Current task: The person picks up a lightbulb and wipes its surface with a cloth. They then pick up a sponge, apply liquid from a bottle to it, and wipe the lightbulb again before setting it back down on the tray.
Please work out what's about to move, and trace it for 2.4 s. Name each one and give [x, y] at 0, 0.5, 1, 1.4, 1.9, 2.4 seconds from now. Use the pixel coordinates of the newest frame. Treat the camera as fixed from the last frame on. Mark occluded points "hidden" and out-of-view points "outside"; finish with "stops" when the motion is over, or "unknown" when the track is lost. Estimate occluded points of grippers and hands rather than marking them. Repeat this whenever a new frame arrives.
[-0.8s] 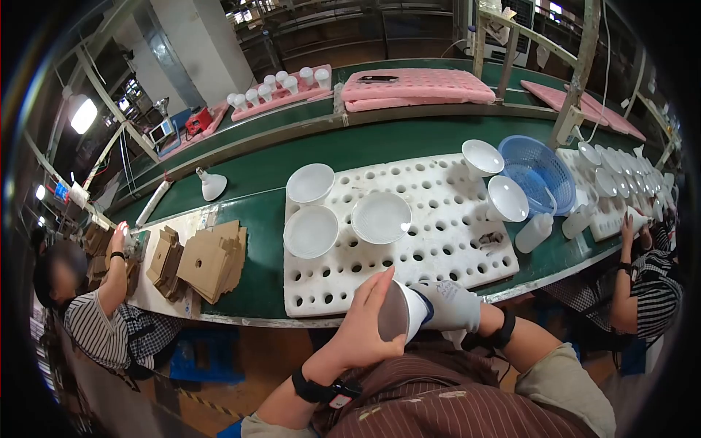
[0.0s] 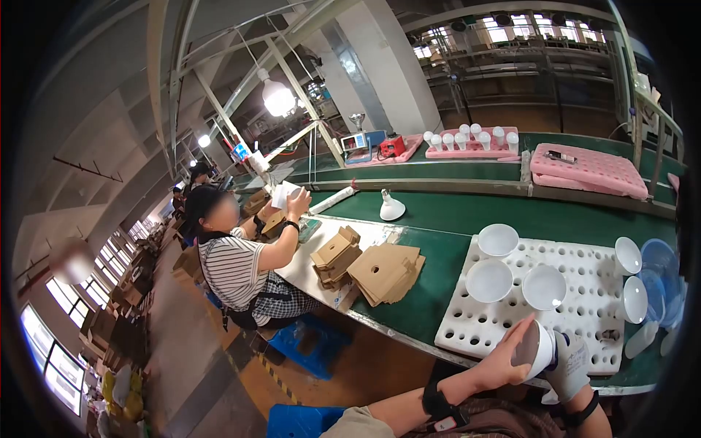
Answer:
white lightbulb: [536, 348] [526, 363] [530, 368] [531, 365] [536, 358] [529, 363]

